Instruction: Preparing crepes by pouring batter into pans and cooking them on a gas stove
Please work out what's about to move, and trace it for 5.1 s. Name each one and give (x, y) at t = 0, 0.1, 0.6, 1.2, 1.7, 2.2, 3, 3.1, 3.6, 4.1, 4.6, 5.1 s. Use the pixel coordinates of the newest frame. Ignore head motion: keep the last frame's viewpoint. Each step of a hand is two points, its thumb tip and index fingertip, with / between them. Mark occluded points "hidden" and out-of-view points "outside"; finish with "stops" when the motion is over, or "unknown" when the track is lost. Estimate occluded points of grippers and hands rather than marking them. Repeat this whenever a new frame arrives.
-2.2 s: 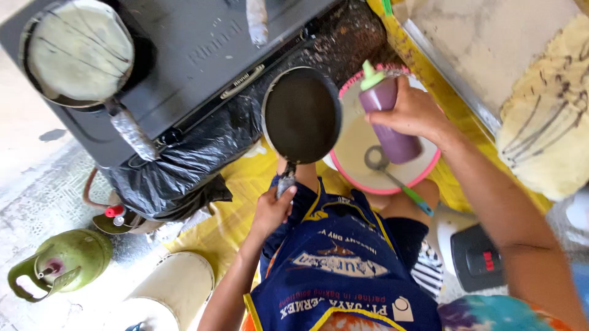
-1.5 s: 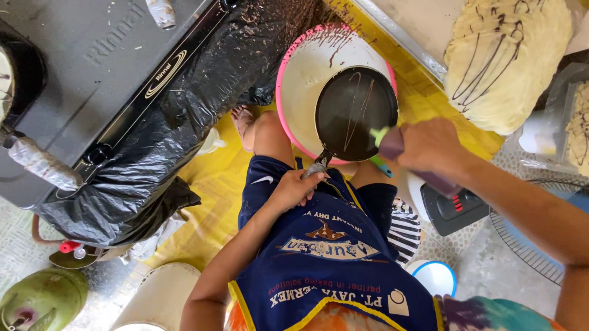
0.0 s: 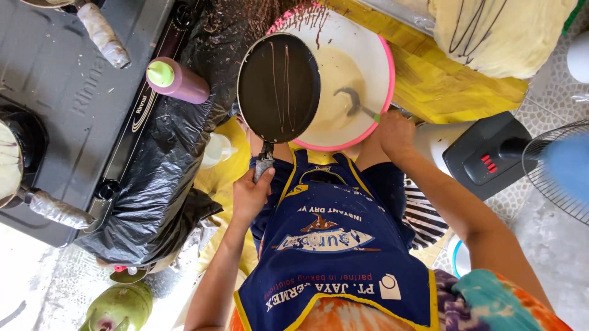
black frying pan with wrapped handle: (279, 88) (281, 87) (307, 78) (285, 62) (308, 32) (337, 88) (350, 70) (348, 73) (310, 69) (332, 71) (302, 73) (66, 83)
metal ladle with green and blue handle: (366, 111) (365, 113) (382, 111) (374, 62) (359, 92) (388, 85) (452, 85) (452, 84) (413, 102) (389, 115) (370, 123) (332, 137)
left hand: (272, 169)/(268, 189) (270, 165)/(263, 183) (278, 134)/(262, 145) (267, 117)/(271, 139) (310, 123)/(313, 137) (312, 131)/(301, 155) (314, 142)/(310, 158) (312, 142)/(309, 159) (292, 141)/(279, 150) (281, 139)/(261, 146) (294, 134)/(294, 152) (152, 173)/(172, 178)
right hand: (386, 123)/(387, 121) (392, 121)/(395, 127) (424, 129)/(423, 112) (414, 105)/(410, 77) (422, 128)/(410, 104) (407, 125)/(409, 104) (469, 147)/(467, 118) (467, 146)/(466, 118) (431, 129)/(434, 121) (419, 139)/(412, 145) (406, 140)/(394, 146) (381, 140)/(380, 146)

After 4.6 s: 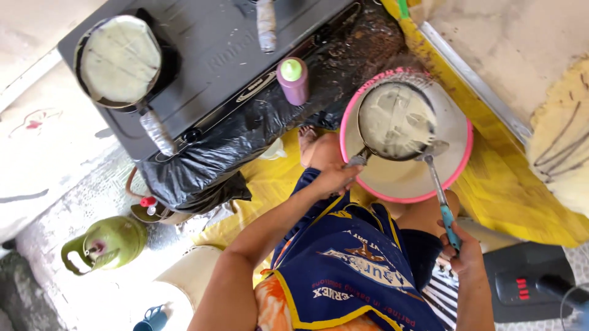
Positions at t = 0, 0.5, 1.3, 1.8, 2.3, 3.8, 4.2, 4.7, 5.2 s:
black frying pan with wrapped handle: (397, 120) (233, 46) (222, 39) stops
metal ladle with green and blue handle: (439, 188) (411, 179) (404, 170) (372, 141) (353, 149) (360, 156) (363, 164) (366, 170) (371, 160)
green plastic spatula: (403, 8) (403, 8) (403, 8) (403, 8) outside (418, 155) (429, 154) (417, 160) (432, 160)
left hand: (362, 166)/(354, 181) (252, 139)/(260, 151) (282, 136)/(240, 119) (368, 174)/(357, 186) (342, 173)/(334, 184) (342, 179)/(332, 191) (340, 179)/(321, 181) (343, 180)/(323, 182) (345, 171)/(331, 176)
right hand: (453, 222)/(439, 222) (432, 210)/(427, 215) (397, 209)/(394, 228) (412, 97)/(417, 119) outside (428, 172)/(427, 170) (447, 176)/(446, 166) (429, 172)/(427, 165) (436, 181)/(440, 180)

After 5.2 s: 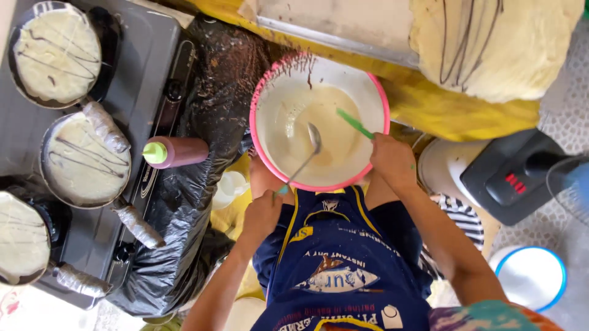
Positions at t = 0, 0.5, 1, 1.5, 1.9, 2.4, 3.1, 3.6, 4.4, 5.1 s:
black frying pan with wrapped handle: (86, 160) (86, 160) (86, 160) (86, 160) (86, 160) (86, 160) (16, 226) (15, 235) stops
black frying pan with wrapped handle: (20, 236) (20, 236) (20, 236) (20, 236) (20, 236) (15, 236) outside (9, 201) outside outside
metal ladle with green and blue handle: (301, 166) (323, 178) (324, 174) (316, 186) stops
green plastic spatula: (359, 127) (338, 132) (352, 131) (244, 98) (226, 47) (211, 67) stops
left hand: (280, 195)/(273, 205) (332, 198)/(331, 200) (358, 184)/(346, 183) (256, 223)/(239, 222) (93, 285)/(78, 304) (83, 267)/(109, 258) outside (135, 299)/(158, 268) (314, 186)/(311, 195) (326, 204)/(304, 215)
right hand: (370, 148)/(375, 143) (354, 147)/(356, 142) (375, 149)/(371, 135) (257, 122)/(255, 110) (228, 69)/(237, 69) (165, 214)/(175, 203) (76, 266)/(94, 260) (106, 296)/(127, 289) outside outside

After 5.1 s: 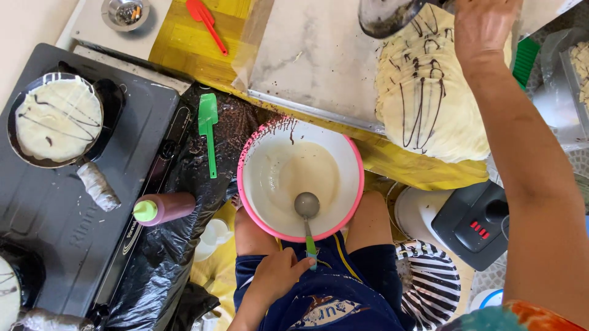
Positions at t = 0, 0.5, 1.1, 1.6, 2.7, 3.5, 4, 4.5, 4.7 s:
black frying pan with wrapped handle: (391, 13) (128, 186) (109, 273) (264, 224) (41, 277) (80, 214) stops
chocolate squeeze bottle with green cap: (166, 208) (173, 201) (181, 192) (290, 196) (171, 190) stops
green plastic spatula: (209, 131) (209, 131) (209, 131) (209, 131) (209, 131) (206, 134) (304, 166) (299, 142) (266, 188)
left hand: (313, 258)/(293, 270) (268, 249)/(242, 224) outside (275, 286)/(275, 295) (137, 313)/(150, 326) (106, 294)/(144, 267) (259, 222)/(231, 210) (253, 211)/(246, 195) (252, 209)/(244, 193)
right hand: (494, 15)/(473, 3) (239, 208)/(235, 240) (164, 202)/(180, 175) (292, 217)/(290, 182) (159, 209)/(173, 173) (203, 152)/(213, 131) (308, 183)/(311, 175) (314, 152)/(311, 150) (279, 186)/(277, 186)

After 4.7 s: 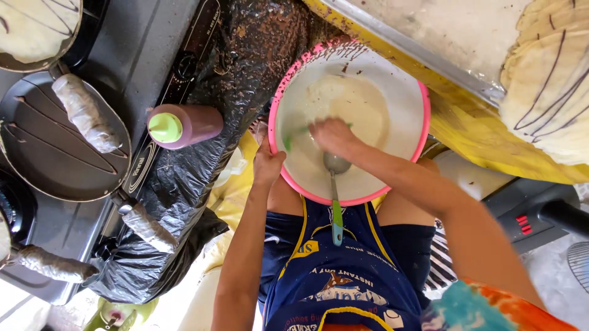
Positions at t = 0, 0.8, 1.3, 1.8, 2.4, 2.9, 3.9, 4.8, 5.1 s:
green plastic spatula: (302, 134) (346, 104) (351, 112) (347, 106) (316, 87) (327, 82) (397, 167) (406, 169) (392, 189)
white batter bowl with pink rim: (350, 121) (350, 123) (349, 125) (350, 123) (350, 123) (349, 125) (348, 132) stops
left hand: (281, 156)/(274, 132) (284, 156)/(282, 141) (284, 157)/(278, 137) (284, 156)/(282, 137) (285, 156)/(282, 138) (284, 155)/(281, 136) (282, 153)/(272, 127) (339, 215)/(353, 208) (336, 211)/(339, 210)
right hand: (318, 134)/(315, 131) (365, 115)/(365, 111) (364, 122)/(362, 121) (357, 116)/(355, 111) (327, 90)/(314, 81) (346, 82)/(329, 69) (411, 173)/(408, 165) (407, 178)/(407, 170) (396, 192)/(394, 172)

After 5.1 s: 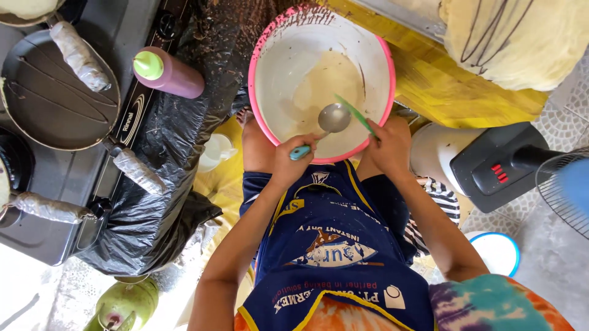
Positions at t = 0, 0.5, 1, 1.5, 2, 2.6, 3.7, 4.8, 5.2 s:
black frying pan with wrapped handle: (61, 89) (61, 89) (61, 89) (61, 89) (61, 89) (61, 89) (61, 87) (294, 86) (298, 72)
metal ladle with green and blue handle: (318, 135) (310, 124) (315, 122) (304, 117) (307, 132) (316, 144) (370, 109) (391, 117) (367, 92)
green plastic spatula: (362, 120) (397, 120) (380, 125) (381, 113) outside hidden hidden hidden hidden
left hand: (315, 153)/(317, 148) (300, 145)/(295, 151) (306, 149)/(300, 157) (296, 144)/(288, 152) (309, 155)/(310, 155) (325, 167)/(333, 162) (113, 151)/(137, 158) (277, 159)/(272, 162) (286, 145)/(281, 154)
right hand: (373, 138)/(368, 120) (414, 136)/(400, 121) (393, 132)/(395, 137) (400, 128)/(391, 116) outside (293, 91)/(294, 94) (390, 123)/(392, 122) (443, 147)/(443, 124) (421, 144)/(414, 116)

